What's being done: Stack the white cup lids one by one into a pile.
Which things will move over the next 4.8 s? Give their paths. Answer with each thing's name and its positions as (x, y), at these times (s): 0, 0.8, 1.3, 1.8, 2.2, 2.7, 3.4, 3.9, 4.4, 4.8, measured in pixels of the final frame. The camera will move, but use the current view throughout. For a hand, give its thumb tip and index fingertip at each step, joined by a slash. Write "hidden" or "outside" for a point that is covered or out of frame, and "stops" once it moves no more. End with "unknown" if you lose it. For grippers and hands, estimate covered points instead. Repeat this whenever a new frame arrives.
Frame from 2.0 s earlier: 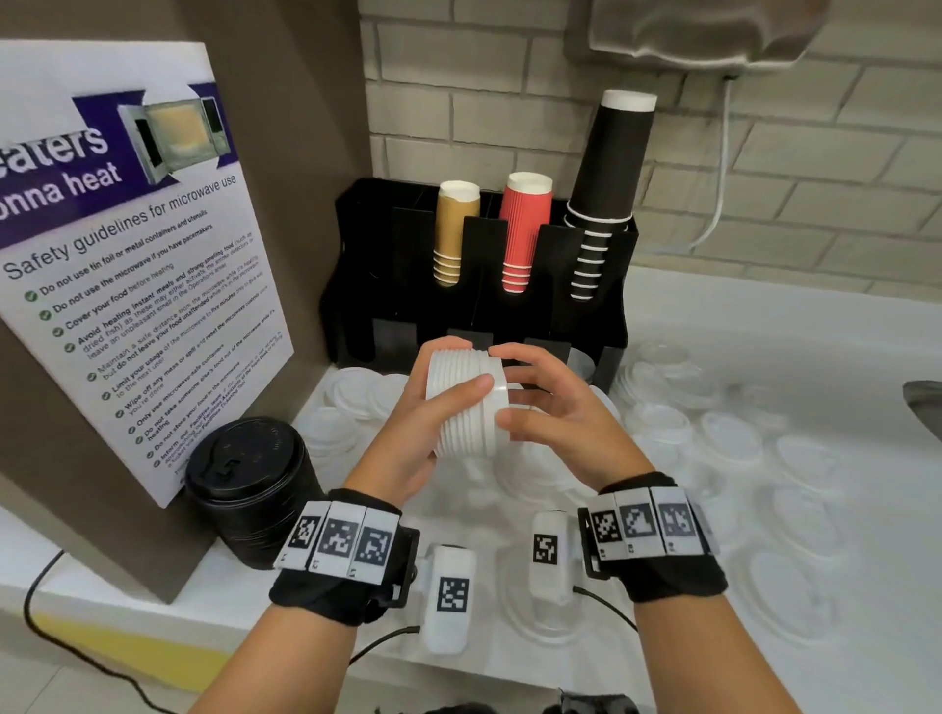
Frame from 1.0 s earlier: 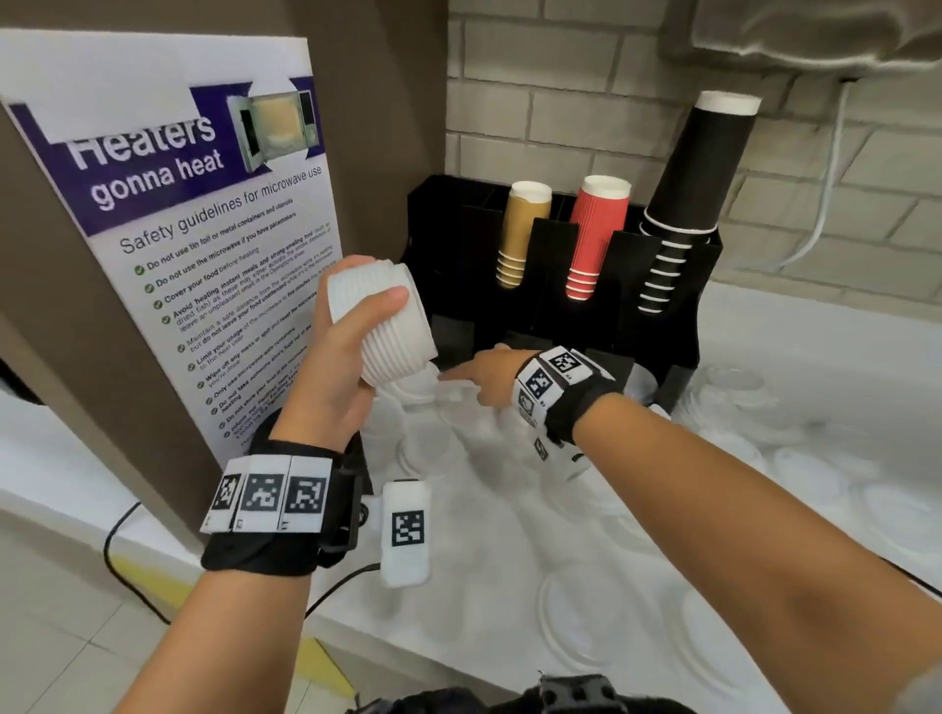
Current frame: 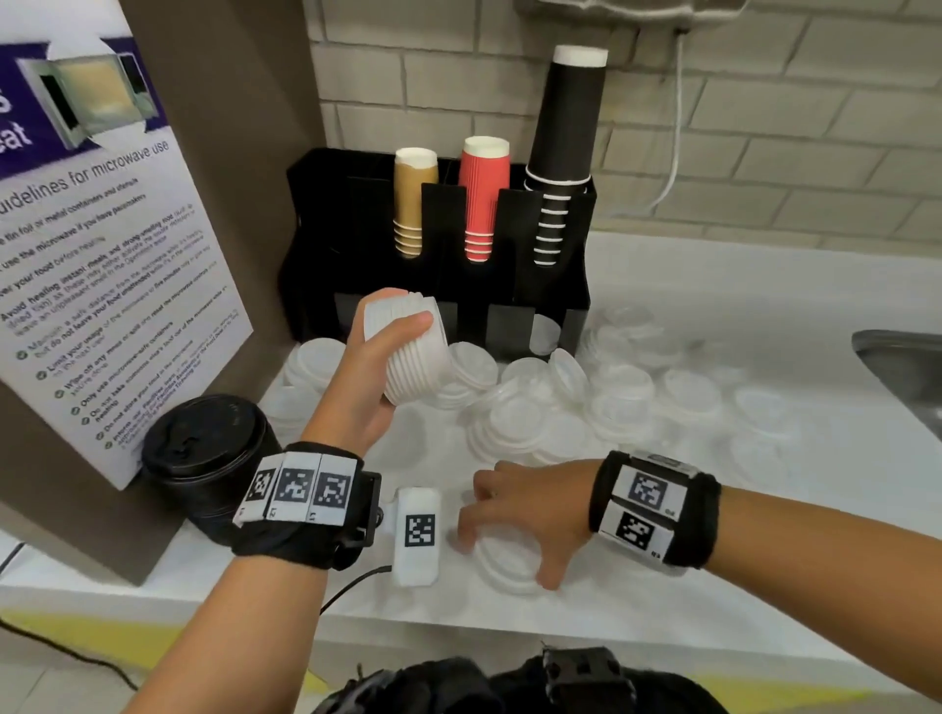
stack of white cup lids: (409, 347) (438, 380) (440, 373) (430, 359) (436, 357) (436, 359) (439, 373) (451, 363) (381, 336) (358, 318)
white cup lid: (509, 556) (477, 373) (479, 362) hidden hidden hidden hidden hidden hidden hidden
white cup lid: (625, 534) (625, 534) (625, 534) (625, 534) (633, 538) (581, 433) (473, 355) (459, 342) hidden hidden
left hand: (421, 320)/(408, 293) (456, 357)/(452, 328) (465, 361)/(456, 313) (433, 342)/(426, 310) (446, 342)/(436, 307) (446, 344)/(435, 306) (451, 348)/(444, 321) (415, 313)/(455, 319) (364, 310)/(373, 308) (334, 296)/(339, 293)
right hand: (540, 582)/(464, 536) (475, 381)/(472, 319) (472, 382)/(480, 331) (572, 412)/(545, 409) (662, 575)/(602, 514) (597, 466)/(570, 398) (475, 377)/(460, 304) (451, 361)/(439, 299) (454, 308)/(455, 310) (442, 410)/(430, 354)

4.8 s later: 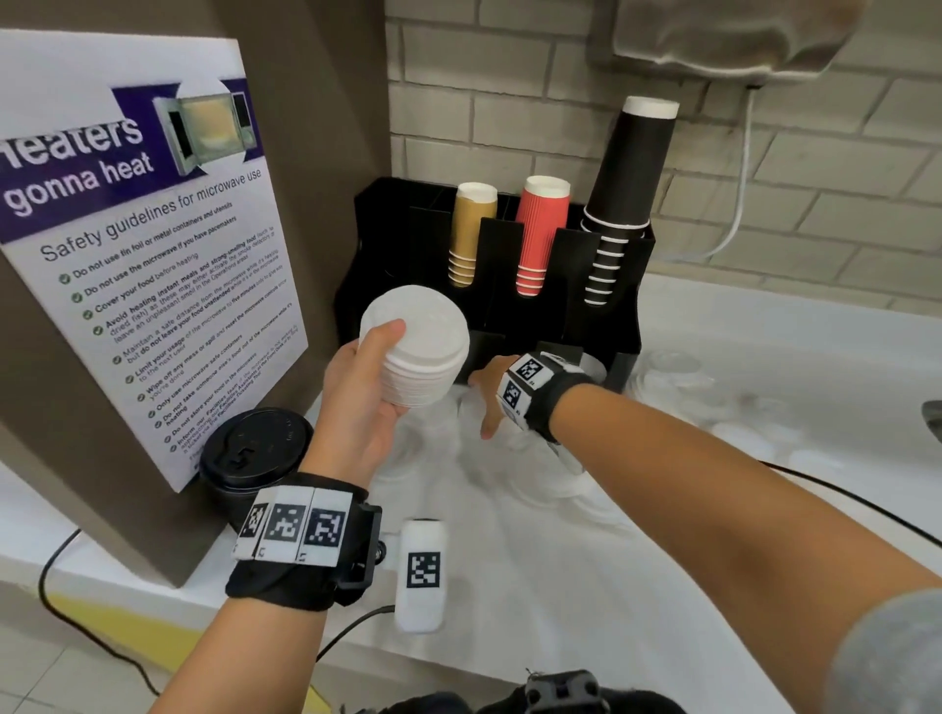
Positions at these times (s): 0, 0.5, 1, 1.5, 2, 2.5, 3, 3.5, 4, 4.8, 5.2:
stack of white cup lids: (415, 346) (401, 334) (404, 338) (396, 336) (404, 336) (385, 335) (420, 366) (461, 399) (457, 400) (407, 335) (435, 374)
white cup lid: hidden hidden hidden hidden hidden (467, 415) (503, 353) (494, 380) (481, 385) hidden hidden
white cup lid: hidden hidden hidden hidden hidden hidden (453, 431) hidden hidden hidden (528, 361)
left hand: (396, 324)/(398, 320) (378, 310)/(379, 306) (380, 314)/(379, 307) (373, 312)/(370, 304) (379, 312)/(379, 303) (363, 313)/(367, 302) (408, 343)/(405, 340) (460, 375)/(456, 370) (470, 376)/(454, 373) (402, 311)/(388, 310) (431, 346)/(416, 347)
right hand: (480, 441)/(471, 382) (478, 434)/(467, 382) (492, 445)/(480, 387) (514, 417)/(500, 390) (486, 429)/(486, 406) (475, 444)/(459, 392) (485, 379)/(495, 311) (479, 415)/(481, 339) (460, 415)/(459, 338) (432, 427)/(442, 378) (533, 343)/(525, 330)

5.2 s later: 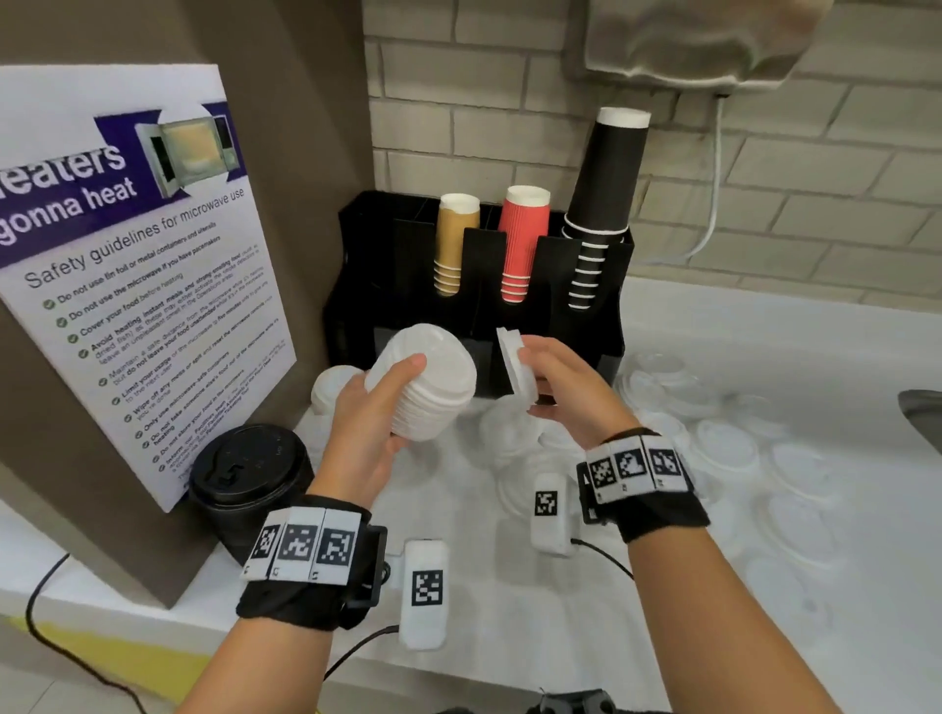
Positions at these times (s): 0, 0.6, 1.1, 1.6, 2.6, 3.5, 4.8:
stack of white cup lids: (424, 383) (523, 450) (522, 396) (572, 420) (616, 566) (617, 569) (625, 572)
white cup lid: (515, 367) (543, 428) (528, 373) hidden hidden hidden hidden
small white cup lid: hidden hidden hidden hidden (510, 508) (524, 489) hidden
left hand: (418, 356)/(403, 357) (518, 414)/(525, 427) (517, 369)/(519, 367) (566, 384)/(561, 403) (531, 486)/(515, 433) (547, 521)/(550, 443) (636, 604)/(665, 510)
right hand: (518, 350)/(510, 336) (543, 445)/(546, 388) (557, 373)/(552, 336) (605, 400)/(572, 403) (633, 524)/(633, 506) (617, 414)/(604, 399) (680, 533)/(653, 522)

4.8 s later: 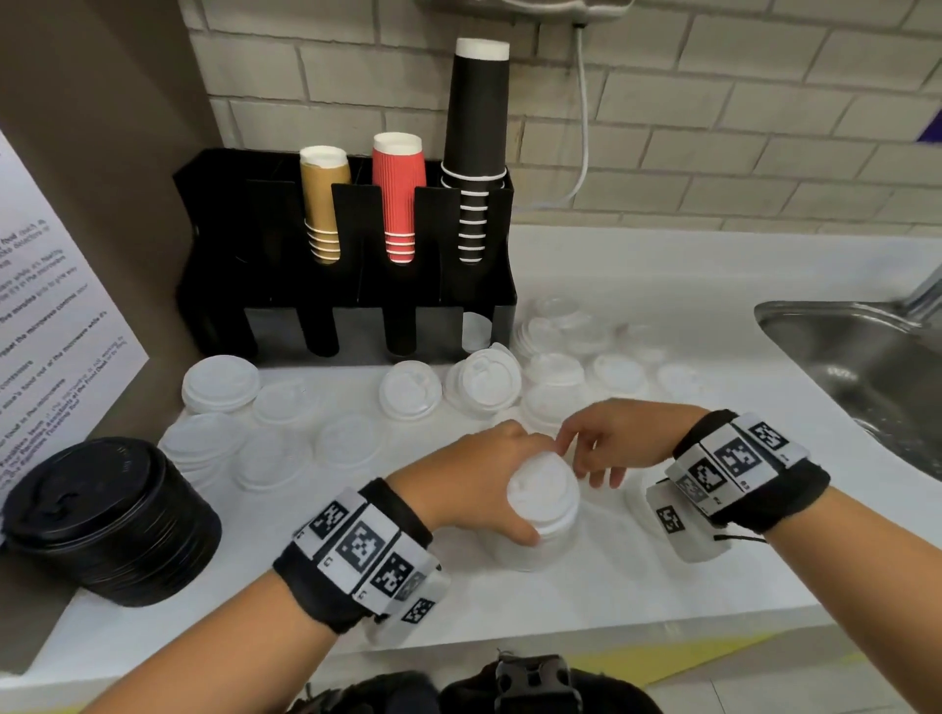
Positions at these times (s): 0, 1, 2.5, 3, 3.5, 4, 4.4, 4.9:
stack of white cup lids: (536, 509) (435, 485) (435, 472) (434, 473) (440, 470) (444, 469) (444, 476) (445, 477)
small white cup lid: (409, 390) (395, 388) (386, 343) hidden hidden hidden hidden hidden
white cup lid: hidden hidden (508, 439) (510, 436) (505, 421) (471, 399) (432, 443) (433, 446)
left hand: (541, 539)/(561, 446) (458, 512)/(445, 426) (440, 508)/(415, 422) (439, 498)/(429, 434) (447, 500)/(435, 422) (451, 501)/(426, 402) (444, 508)/(411, 397) (437, 501)/(431, 434)
right hand: (577, 464)/(555, 459) (421, 419)/(381, 374) (388, 376)/(371, 339) (521, 457)/(483, 414) (520, 460)/(489, 392) (478, 438)/(457, 370) (441, 488)/(424, 415) (438, 496)/(412, 427)

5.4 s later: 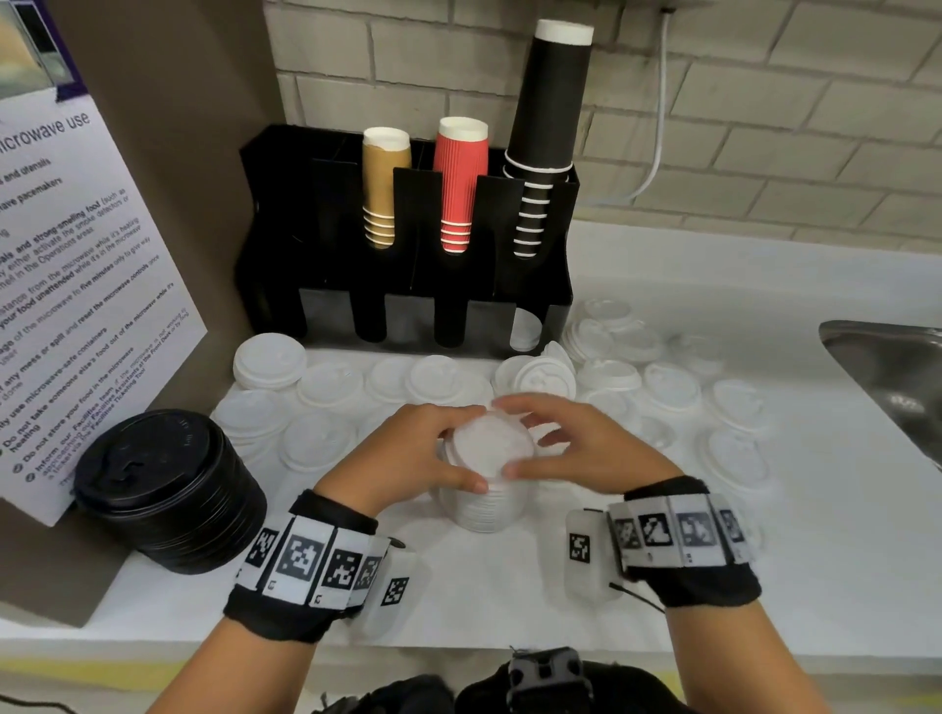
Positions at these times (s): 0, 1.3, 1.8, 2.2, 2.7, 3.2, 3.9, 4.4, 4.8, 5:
white cup lid: (490, 443) (513, 450) (489, 452) (495, 446) hidden hidden hidden hidden hidden hidden
small white cup lid: (543, 381) (543, 381) (543, 381) (549, 387) (554, 393) (554, 370) (555, 338) (579, 364) (572, 369) (569, 371)
left hand: (488, 489)/(490, 406) (484, 501)/(491, 417) stops
right hand: (501, 470)/(489, 410) (506, 469)/(501, 414) (477, 485)/(461, 418) (512, 434)/(504, 396) (564, 382)/(553, 359) (510, 393)/(522, 351) (545, 368)/(554, 315) (576, 395)/(581, 333) (520, 429)/(503, 372) (516, 413)/(491, 354)

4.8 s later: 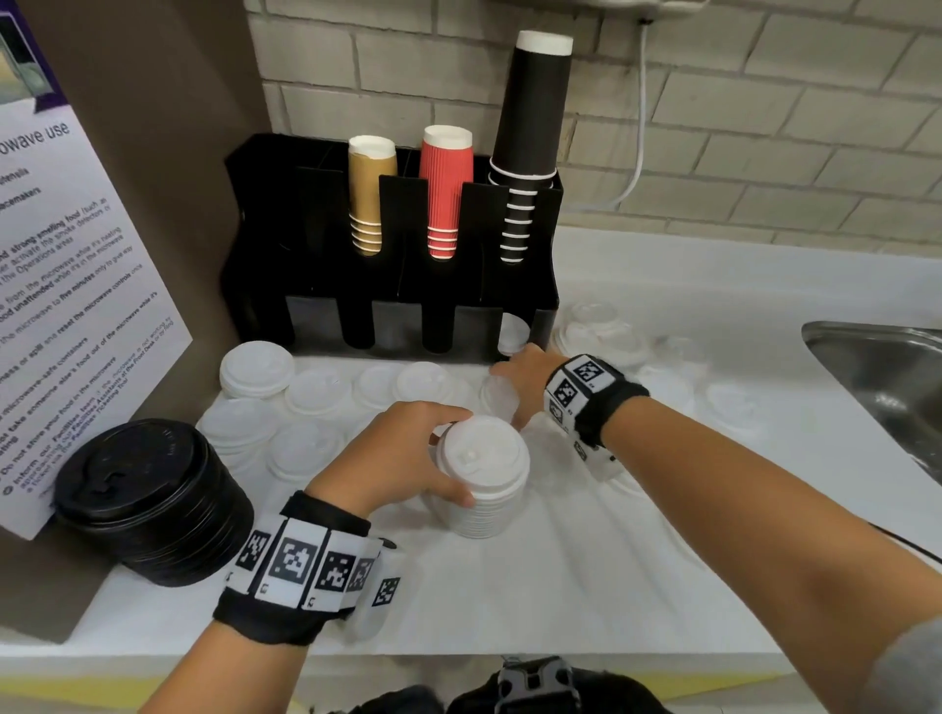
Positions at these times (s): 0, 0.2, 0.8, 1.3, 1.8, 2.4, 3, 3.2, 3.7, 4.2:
stack of white cup lids: (481, 474) (482, 475) (491, 475) (499, 482) (498, 476) (506, 472) (504, 472) (497, 480) (498, 480) (504, 475)
white cup lid: (499, 396) (493, 388) (525, 440) (506, 451) (506, 452) hidden hidden hidden hidden hidden
white cup lid: (705, 529) (705, 529) (705, 529) (705, 529) (705, 529) (714, 520) (599, 457) (546, 452) (507, 450) (516, 451)
left hand: (471, 508)/(479, 418) (471, 507)/(475, 416) (485, 499)/(488, 410) (494, 505)/(478, 392) (498, 501)/(500, 408) (496, 500)/(498, 406) (496, 497)/(496, 404) (500, 497)/(498, 405) (499, 498)/(470, 375) (502, 494)/(517, 413)
right hand: (509, 434)/(492, 376) (505, 417)/(480, 358) (526, 462)/(514, 408) (492, 485)/(482, 410) (485, 491)/(480, 413) (678, 539)/(695, 470) (580, 468)/(584, 408) (523, 465)/(522, 404) (489, 477)/(482, 404) (498, 487)/(502, 425)

